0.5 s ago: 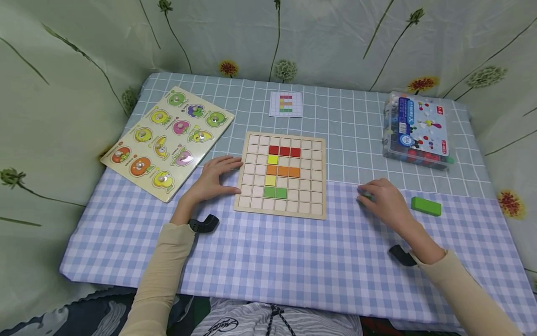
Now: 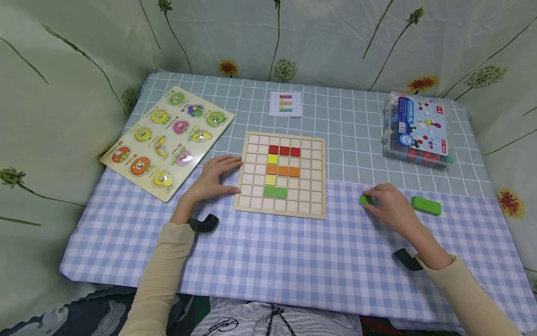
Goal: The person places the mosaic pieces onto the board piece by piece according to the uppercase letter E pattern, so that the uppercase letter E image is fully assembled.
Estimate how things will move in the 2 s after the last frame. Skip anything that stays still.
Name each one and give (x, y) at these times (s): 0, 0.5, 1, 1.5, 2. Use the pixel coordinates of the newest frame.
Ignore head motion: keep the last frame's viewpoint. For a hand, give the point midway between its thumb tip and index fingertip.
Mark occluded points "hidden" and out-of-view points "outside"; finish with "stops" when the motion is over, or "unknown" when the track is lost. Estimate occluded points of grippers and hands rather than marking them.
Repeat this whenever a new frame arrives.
small green square mosaic tile: (365, 200) (350, 195) (328, 190) (308, 192) (295, 194)
right hand: (363, 202) (349, 195) (325, 191) (306, 194) (292, 195)

